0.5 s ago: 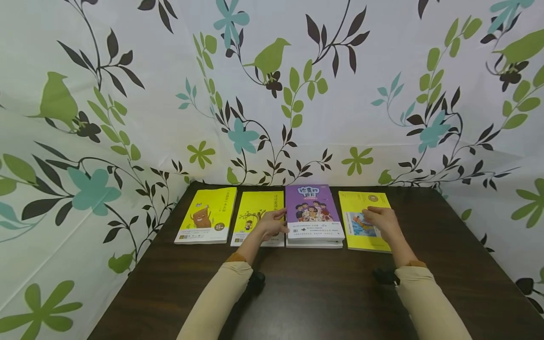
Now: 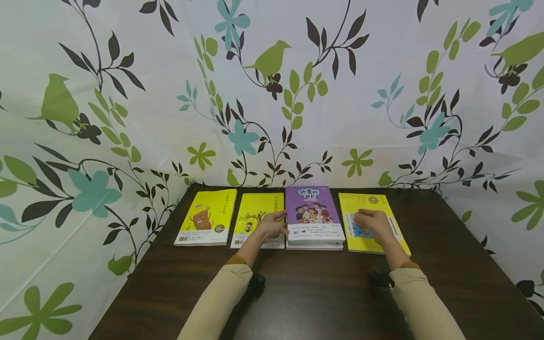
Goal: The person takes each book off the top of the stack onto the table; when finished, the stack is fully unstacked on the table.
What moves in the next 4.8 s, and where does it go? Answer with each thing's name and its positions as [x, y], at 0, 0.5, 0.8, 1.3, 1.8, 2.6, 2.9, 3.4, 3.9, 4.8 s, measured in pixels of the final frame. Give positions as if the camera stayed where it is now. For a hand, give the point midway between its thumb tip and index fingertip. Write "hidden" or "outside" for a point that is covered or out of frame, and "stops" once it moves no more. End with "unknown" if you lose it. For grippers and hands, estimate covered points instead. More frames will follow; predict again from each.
purple book with cartoon children: [313, 213] [313, 213] [313, 213] [313, 213] [314, 214] [316, 213] [316, 212] [319, 208] [339, 208] [367, 211]
right hand: [359, 213] [348, 216] [343, 218] [336, 221] [334, 222] [340, 224] [339, 219] [345, 214] [367, 215] [396, 216]

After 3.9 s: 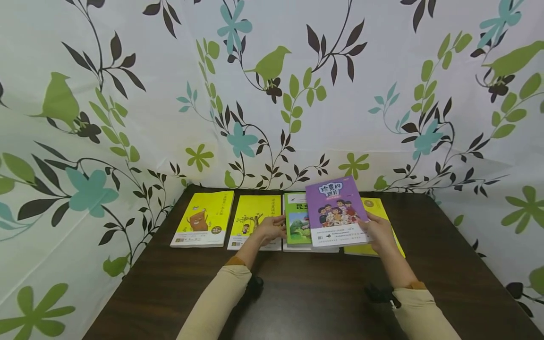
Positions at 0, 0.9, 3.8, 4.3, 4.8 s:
purple book with cartoon children: [336, 211] [363, 213] hidden hidden hidden
right hand: [363, 218] [391, 219] unknown

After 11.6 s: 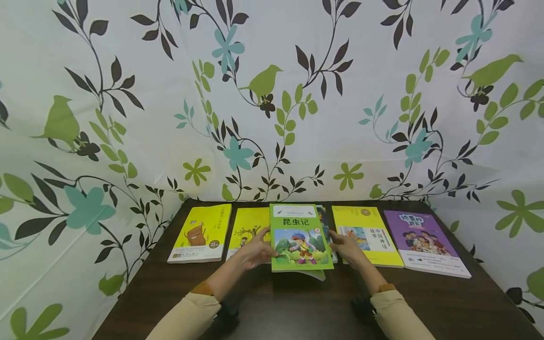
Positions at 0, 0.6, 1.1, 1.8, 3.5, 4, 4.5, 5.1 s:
green book with cartoon child: [299, 236] [290, 246] [275, 258] [252, 268] [209, 293] [206, 296] stops
left hand: [273, 242] [263, 250] [248, 259] [226, 270] [176, 304] [172, 305] unknown

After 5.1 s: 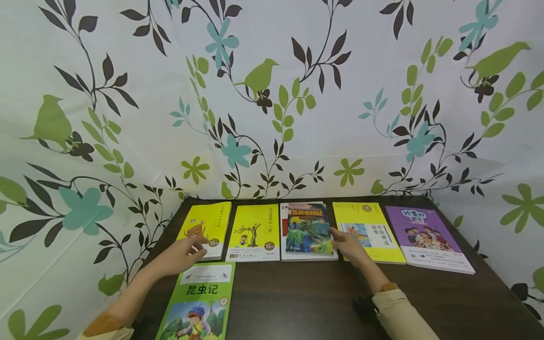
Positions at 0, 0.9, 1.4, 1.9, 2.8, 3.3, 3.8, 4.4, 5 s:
dark jungle adventure book: [309, 230] [309, 230] [309, 230] [310, 230] [299, 231] [302, 240] [298, 252] [281, 276] [266, 296]
left hand: [203, 252] [264, 238] [281, 237] [290, 239] [283, 239] [282, 242] [275, 254] [257, 275] [242, 298]

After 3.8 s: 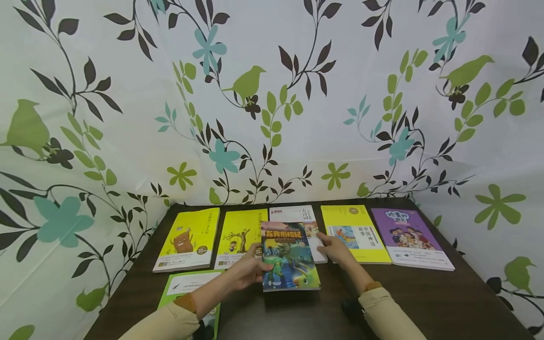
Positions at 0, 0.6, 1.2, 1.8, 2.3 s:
dark jungle adventure book: [288, 256] [272, 280] [258, 301] [251, 306] [252, 309]
left hand: [265, 258] [247, 281] [232, 305] [224, 317] [219, 308]

